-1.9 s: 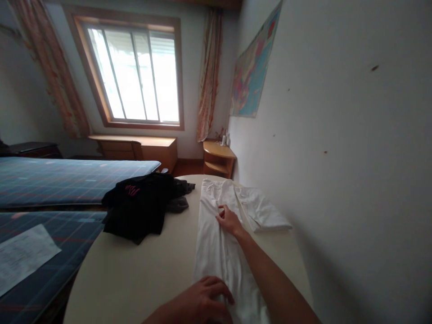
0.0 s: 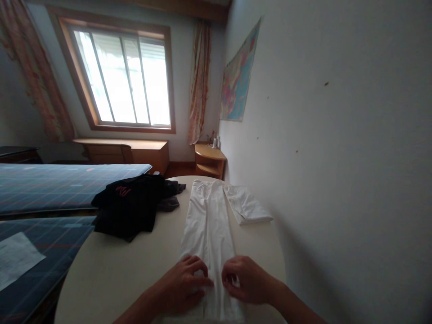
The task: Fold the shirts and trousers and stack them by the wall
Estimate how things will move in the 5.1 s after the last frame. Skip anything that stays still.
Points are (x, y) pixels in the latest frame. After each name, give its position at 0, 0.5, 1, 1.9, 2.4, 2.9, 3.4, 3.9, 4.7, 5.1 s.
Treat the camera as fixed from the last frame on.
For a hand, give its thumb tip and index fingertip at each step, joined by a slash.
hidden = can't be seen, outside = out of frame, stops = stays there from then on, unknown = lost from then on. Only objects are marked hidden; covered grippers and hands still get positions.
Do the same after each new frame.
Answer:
white T-shirt: (209, 234) (213, 238) (210, 241) (213, 235) (210, 232) (208, 228) (206, 226) (204, 223) (209, 224) (209, 228)
left hand: (200, 295)/(216, 288) (204, 304)/(218, 309) (214, 301)/(217, 307) (201, 263)/(209, 240) (202, 274)/(210, 244) (198, 256)/(205, 234) (200, 261)/(205, 236) (200, 264)/(204, 236) (199, 262)/(206, 236) (196, 253)/(203, 236)
right hand: (228, 288)/(223, 287) (218, 236)/(220, 239) (206, 222)/(207, 224) (206, 205)/(208, 210) (207, 206)/(208, 205) (201, 197)/(201, 193) (199, 195)/(199, 192) (186, 196)/(190, 191) (202, 194)/(206, 189) (195, 208)/(201, 200)

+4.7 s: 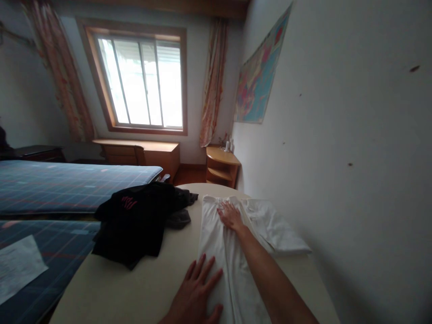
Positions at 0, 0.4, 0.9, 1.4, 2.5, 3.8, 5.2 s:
white T-shirt: (226, 252) (226, 258) (225, 253) (223, 259) (223, 269) (227, 255) (222, 307)
left hand: (215, 311)/(224, 272) (210, 297)/(219, 271) outside/(229, 289) (211, 318)/(225, 285) outside (203, 241)/(209, 236) outside/(197, 320)
right hand: (217, 209)/(220, 203) (208, 226)/(215, 216) (216, 219)/(219, 211) (219, 266)/(223, 243) outside (253, 252)/(244, 248) outside/(241, 319)

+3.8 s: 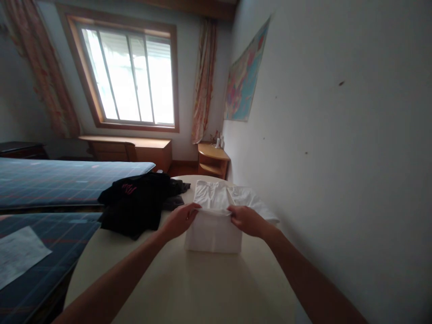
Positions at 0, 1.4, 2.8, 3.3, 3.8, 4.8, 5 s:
white T-shirt: (214, 221) (210, 256) (212, 232) (212, 234) (212, 229) stops
left hand: (196, 211)/(200, 209) (191, 273)/(192, 265) (198, 195)/(201, 194) (196, 199)/(197, 195) (196, 191)/(199, 186) (200, 206)/(201, 197) (206, 218)/(207, 208)
right hand: (233, 217)/(227, 216) (225, 268)/(224, 262) (221, 196)/(217, 193) (221, 199)/(217, 197) (224, 195)/(218, 191) (211, 207)/(211, 201) (208, 218)/(207, 209)

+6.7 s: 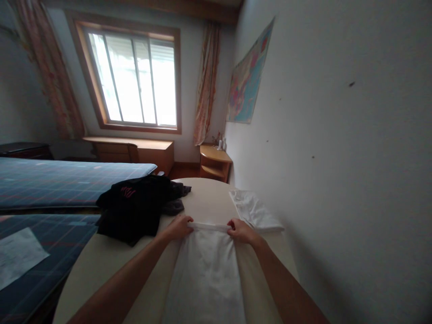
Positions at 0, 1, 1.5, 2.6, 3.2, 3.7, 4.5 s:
white T-shirt: (208, 270) (208, 254) (209, 262) (210, 263) (209, 263) (210, 263) (208, 266)
left hand: (191, 229)/(193, 222) (191, 232)/(191, 228) (178, 282)/(187, 277) (204, 273)/(207, 245) (180, 241)/(186, 234) (189, 239)/(197, 228) (188, 239)/(193, 235)
right hand: (229, 232)/(227, 228) (235, 227)/(230, 224) (248, 282)/(234, 274) (214, 269)/(212, 244) (232, 241)/(228, 235) (227, 233)/(219, 223) (201, 243)/(206, 239)

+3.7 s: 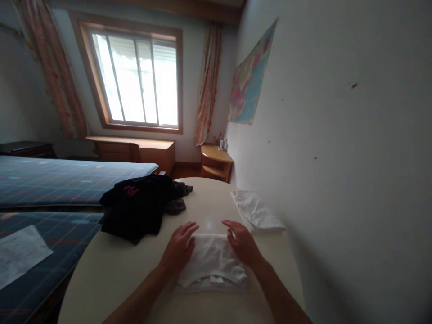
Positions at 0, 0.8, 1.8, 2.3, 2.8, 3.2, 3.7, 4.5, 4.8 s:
white T-shirt: (212, 262) (210, 265) (248, 204) (255, 208) (258, 210) stops
black shirt with pink lettering: (135, 202) (135, 202) (135, 202) (135, 202) (135, 202) (135, 202) (139, 203) (194, 230) (197, 229)
left hand: (191, 238)/(199, 227) (190, 238)/(195, 234) (191, 246)/(195, 231) (190, 245)/(195, 231) (191, 245)/(195, 231) (172, 219)/(171, 206) (144, 192)/(146, 190) (203, 230)/(212, 229) (187, 228)/(187, 211)
right hand: (229, 232)/(221, 222) (203, 242)/(208, 238) (244, 187)/(244, 186) (256, 201)/(259, 196) (230, 219)/(234, 212) (210, 236)/(214, 224) (212, 236)/(215, 224) (213, 234)/(217, 213) (225, 222)/(222, 219)

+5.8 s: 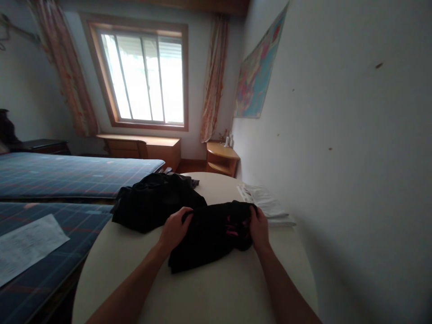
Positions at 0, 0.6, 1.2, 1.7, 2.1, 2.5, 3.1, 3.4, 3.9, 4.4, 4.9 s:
black shirt with pink lettering: (213, 232) (211, 234) (218, 235) (219, 234) (219, 242) (220, 244) (222, 245) (222, 250) (217, 259) (213, 255) (215, 259)
left hand: (192, 213)/(194, 212) (207, 233)/(214, 231) (188, 215)/(191, 215) unknown
right hand: (250, 205)/(247, 209) (220, 231)/(220, 208) (255, 207)/(255, 202) (243, 210)/(241, 212) (248, 207)/(243, 210) (243, 211)/(249, 200) (250, 210)/(246, 201) (252, 210)/(256, 199) (224, 234)/(221, 215) (230, 230)/(228, 222) (238, 219)/(236, 214)

